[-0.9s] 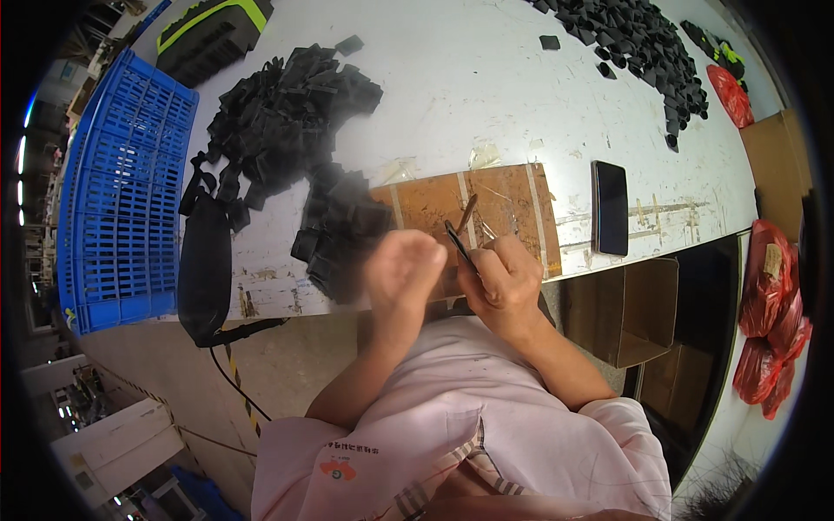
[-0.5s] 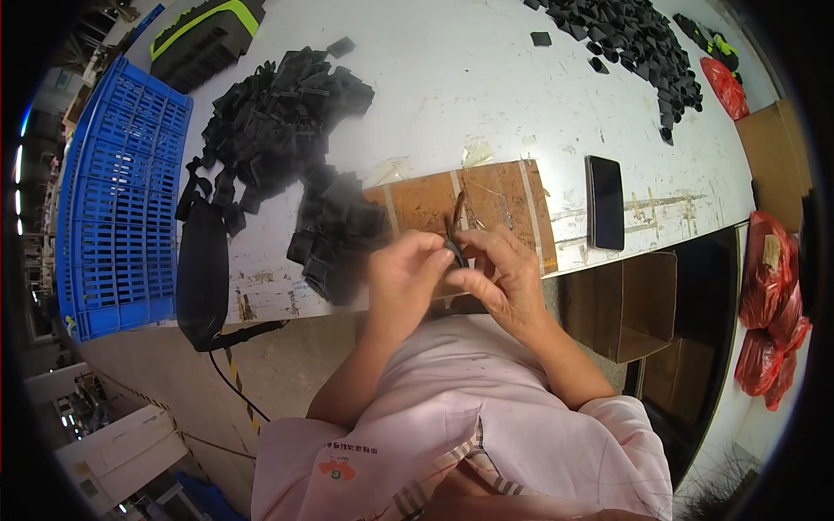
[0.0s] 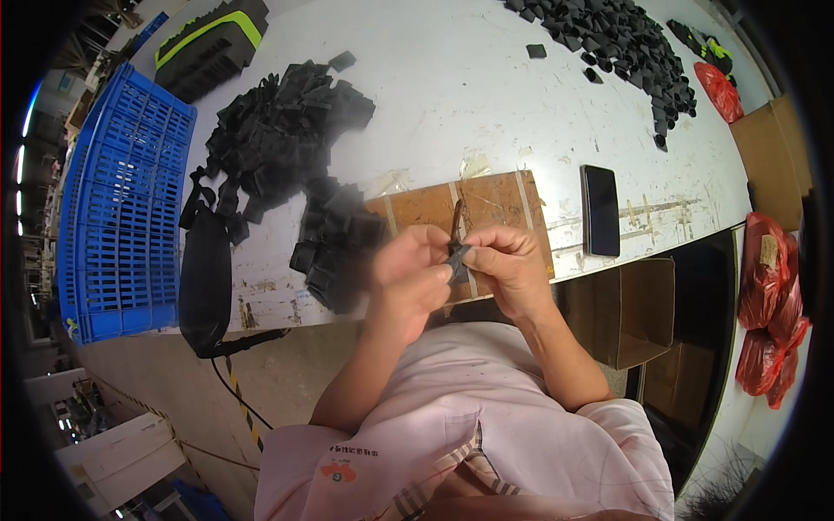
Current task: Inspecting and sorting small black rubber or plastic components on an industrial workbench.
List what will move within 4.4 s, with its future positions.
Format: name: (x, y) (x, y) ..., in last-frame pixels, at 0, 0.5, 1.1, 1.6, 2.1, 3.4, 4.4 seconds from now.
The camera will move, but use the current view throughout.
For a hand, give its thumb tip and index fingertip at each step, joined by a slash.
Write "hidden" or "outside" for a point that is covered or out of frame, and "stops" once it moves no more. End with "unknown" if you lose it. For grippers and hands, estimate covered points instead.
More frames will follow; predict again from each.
small black fabric sleeve piece: (459, 259) (449, 210) (450, 216) (419, 204) (442, 227) (520, 49) (520, 49)
thin brown stick tool: (456, 220) (441, 188) hidden hidden (502, 221) (456, 225) (471, 223)
left hand: (446, 267)/(445, 245) (414, 218)/(428, 190) (427, 210)/(426, 191) (389, 190)/(399, 187) (409, 225)/(412, 208) (400, 248)/(396, 238) (399, 257)/(394, 255)
right hand: (466, 251)/(463, 249) (466, 175)/(465, 205) (463, 192)/(461, 226) (448, 230)/(460, 199) (499, 235)/(505, 224) (429, 264)/(430, 276) (414, 270)/(427, 247)

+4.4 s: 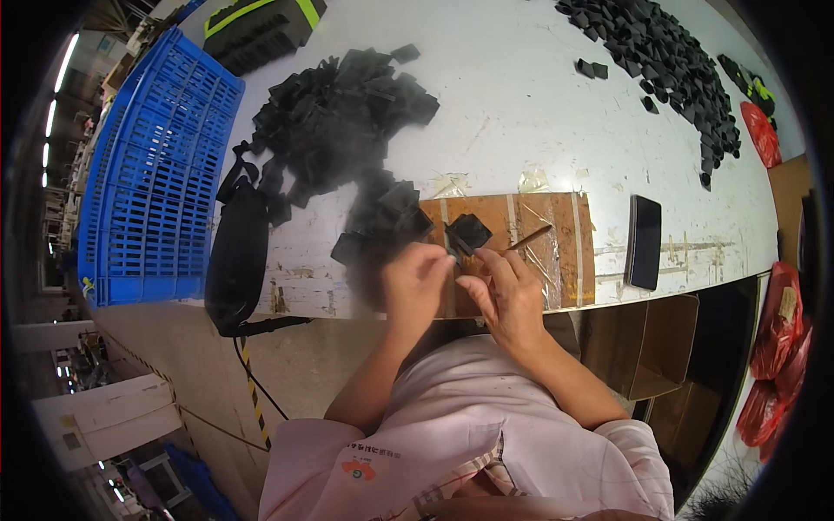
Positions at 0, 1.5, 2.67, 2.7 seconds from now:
small black fabric sleeve piece: (456, 245) (514, 285) (525, 231) (527, 237)
thin brown stick tool: (528, 238) (521, 231) (522, 203) (519, 202)
left hand: (450, 263)/(445, 259) (502, 300)/(506, 276) (505, 225)/(504, 195) (509, 223)/(506, 191)
right hand: (465, 278)/(481, 256) (525, 280)/(523, 275) (538, 216)/(533, 230) (540, 218)/(534, 226)

